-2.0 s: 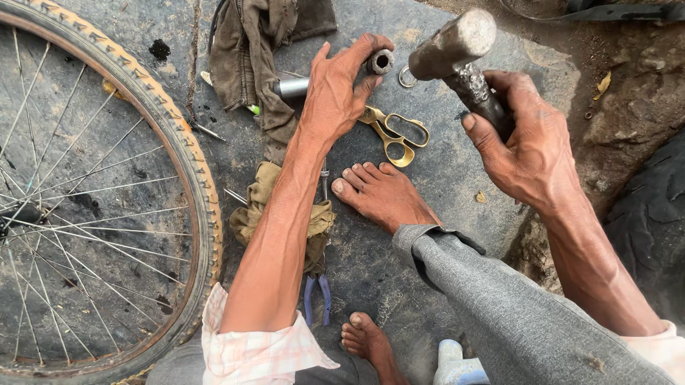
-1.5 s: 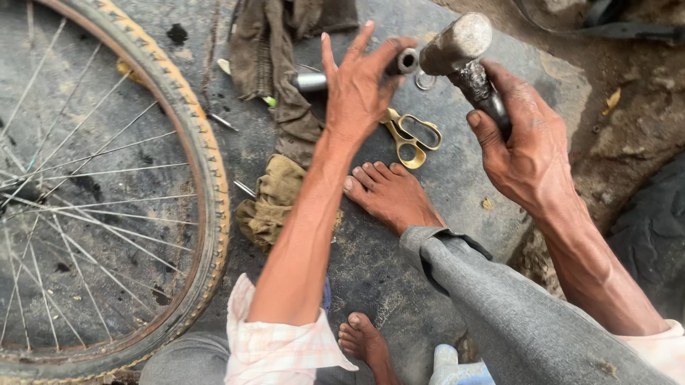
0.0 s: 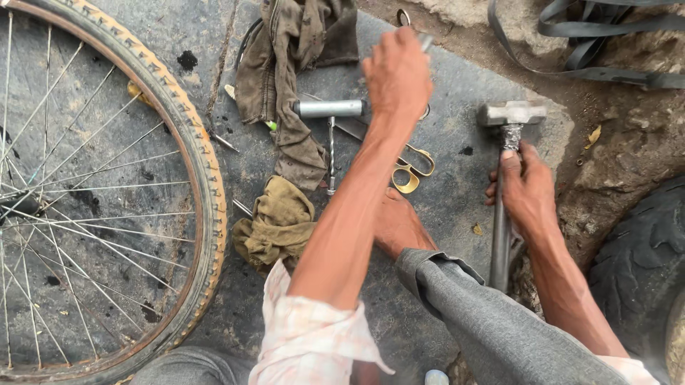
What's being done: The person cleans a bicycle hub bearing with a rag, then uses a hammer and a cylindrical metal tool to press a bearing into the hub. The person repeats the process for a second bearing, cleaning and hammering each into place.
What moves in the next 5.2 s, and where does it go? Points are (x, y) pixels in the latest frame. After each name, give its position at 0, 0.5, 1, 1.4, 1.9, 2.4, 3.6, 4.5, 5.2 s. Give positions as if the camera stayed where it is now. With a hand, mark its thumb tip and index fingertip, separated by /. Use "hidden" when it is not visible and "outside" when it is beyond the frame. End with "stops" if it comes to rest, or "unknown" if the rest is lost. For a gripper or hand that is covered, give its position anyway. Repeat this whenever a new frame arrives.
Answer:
steel hammer: (510, 148) (499, 211) (499, 211) (499, 211) (499, 211) (538, 157) hidden (286, 215) (319, 227)
hollow metal cylinder tool: (423, 44) (327, 128) (337, 149) (340, 104) (377, 82) (380, 87) (381, 90) (377, 91) (375, 94)
dark bearing ring: (404, 18) (409, 18) (413, 42) (372, 93) hidden hidden hidden hidden hidden
silver T-handle tool: (330, 108) (330, 108) (330, 108) (330, 108) (330, 108) (330, 108) (330, 108) (330, 108) (286, 123)
brown zippered cloth: (287, 70) (287, 70) (287, 70) (287, 70) (287, 70) (287, 70) (287, 70) (287, 70) (266, 74)
left hand: (430, 59)/(407, 35) (317, 119)/(332, 128) (344, 151)/(348, 146) (357, 112)/(338, 91) (376, 100)/(376, 64) (383, 103)/(381, 71) (385, 106)/(382, 74) (393, 98)/(381, 68) (330, 119)/(314, 101)
right hand: (509, 159)/(520, 144) (423, 11)/(411, 2) (414, 34)/(421, 26) (469, 93)/(472, 88) (514, 140)/(520, 141) (507, 144)/(517, 141) (455, 136)/(474, 83) (431, 131)/(432, 84) (430, 133)/(436, 81)

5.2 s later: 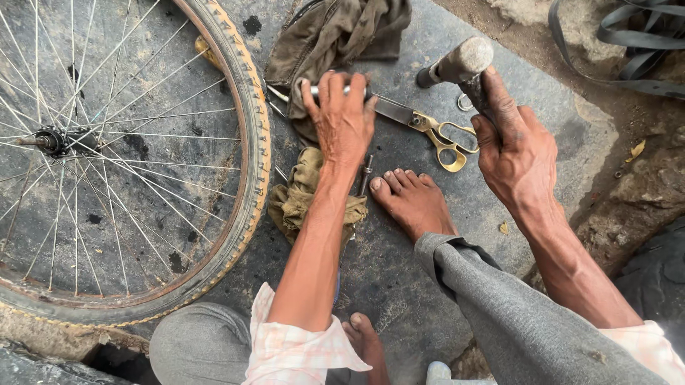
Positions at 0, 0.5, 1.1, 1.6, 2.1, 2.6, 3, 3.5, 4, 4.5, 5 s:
steel hammer: (476, 90) (491, 90) (492, 92) (473, 96) (470, 82) (471, 97) (478, 92) (464, 91) (518, 100) (496, 132) (504, 132)
hollow metal cylinder tool: (427, 77) (432, 69) (437, 72) (427, 73) (432, 72) (428, 73) (432, 73) (425, 73) (395, 62) (360, 153) (385, 142)
dark bearing ring: (423, 53) (423, 53) (423, 53) (423, 53) (423, 53) (423, 53) (423, 53) (423, 53) (423, 53) (423, 53) (435, 67)
brown zippered cloth: (326, 45) (313, 57) stops
left hand: (374, 101)/(363, 81) (437, 84)/(445, 53) (438, 92)/(441, 55) (428, 88)/(436, 58) (432, 87)/(441, 54) (427, 91)/(438, 59) (428, 92)/(445, 55) (431, 94)/(445, 61) (412, 82)/(398, 55) (368, 147)/(352, 150) (405, 41)/(413, 29)
right hand: (475, 122)/(491, 70) (489, 118)/(512, 70) (491, 116)/(515, 72) (473, 126)/(488, 75) (478, 110)/(495, 60) (472, 126)/(489, 77) (476, 123)/(495, 75) (467, 127)/(481, 80) (507, 119)/(543, 79) (490, 148)/(507, 122) (497, 150)/(517, 122)

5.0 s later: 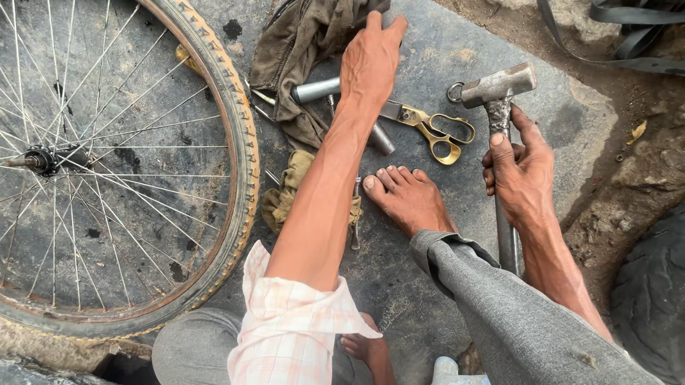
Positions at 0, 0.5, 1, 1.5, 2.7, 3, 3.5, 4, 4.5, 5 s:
steel hammer: (499, 121) (493, 105) (481, 86) (473, 92) (481, 90) (480, 96) (475, 88) (468, 93) (469, 86) (464, 91)
dark bearing ring: (412, 54) (432, 70) (433, 73) (430, 72) (434, 71) (432, 69) (428, 73) stops
left hand: (393, 32)/(400, 19) (432, 75)/(430, 65) (429, 77)/(427, 68) (430, 76)/(426, 67) (430, 76)/(427, 67) (424, 74)/(423, 64) (414, 76)/(420, 67) stops
right hand: (493, 139)/(513, 109) (486, 128)/(514, 86) (479, 114)/(498, 74) (474, 118)/(492, 76) (475, 115)/(500, 72) (477, 119)/(499, 77) (469, 114)/(493, 72) (464, 116)/(486, 76) (467, 113)/(488, 71) (463, 114)/(484, 76)

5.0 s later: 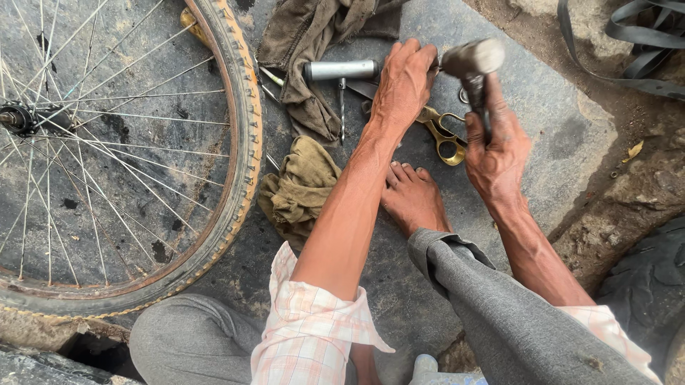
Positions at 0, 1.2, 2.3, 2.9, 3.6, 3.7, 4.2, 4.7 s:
steel hammer: (475, 91) (486, 86) (473, 90) (490, 82) (466, 91) (467, 90) (483, 82) (470, 82)
right hand: (471, 114)/(498, 77) (478, 113)/(506, 73) (468, 114)/(494, 72) (483, 104)/(509, 68) (462, 114)/(482, 78) (463, 114)/(485, 73) (480, 108)/(505, 68) (467, 107)/(489, 65)

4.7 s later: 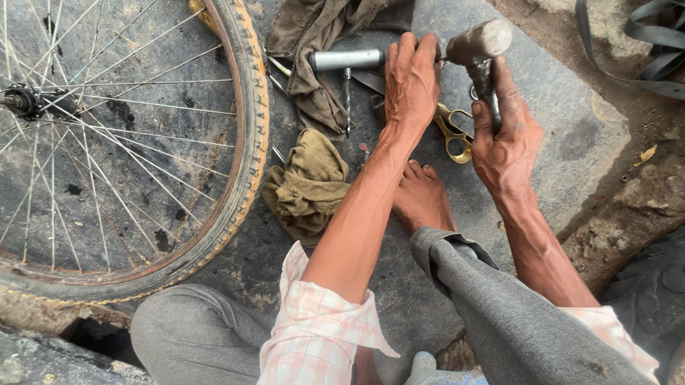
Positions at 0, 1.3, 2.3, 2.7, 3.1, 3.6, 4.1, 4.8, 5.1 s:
steel hammer: (482, 78) (479, 80) (491, 79) (486, 75) (477, 81) (484, 77) (497, 74) (488, 74) (482, 73)
right hand: (478, 104)/(502, 61) (477, 103)/(502, 61) (487, 106)/(512, 65) (480, 102)/(509, 61) (473, 105)/(500, 61) (480, 103)/(507, 61) (488, 97)/(519, 57) (479, 103)/(508, 62) (476, 97)/(502, 60)

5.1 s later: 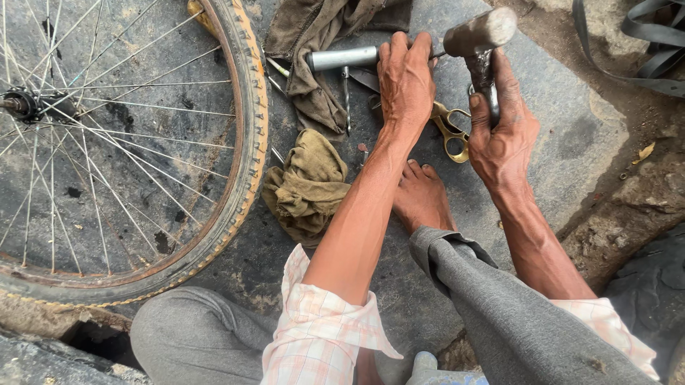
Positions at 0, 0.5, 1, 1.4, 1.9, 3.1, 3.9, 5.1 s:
steel hammer: (481, 71) (480, 76) (528, 121) (525, 134) stops
dark bearing ring: (437, 56) (435, 57) (453, 86) (455, 89) (451, 87) (385, 112) hidden (378, 108)
olive rag: (304, 183) (304, 183) (304, 183) (304, 183) (304, 183) (304, 183) (390, 107) (409, 148)
left hand: (429, 59)/(428, 48) (430, 60)/(427, 48) (424, 89)/(445, 80) (426, 88)/(447, 85) (450, 106)/(440, 91) (370, 112)/(377, 98) (375, 118)/(372, 90) (373, 116)/(361, 80)
right hand: (475, 95)/(500, 58) (474, 98)/(501, 58) (517, 135)/(544, 109) (522, 144)/(531, 123) (521, 143)/(529, 120) (442, 131)/(439, 122) (409, 92)/(408, 82) (433, 116)/(429, 110)

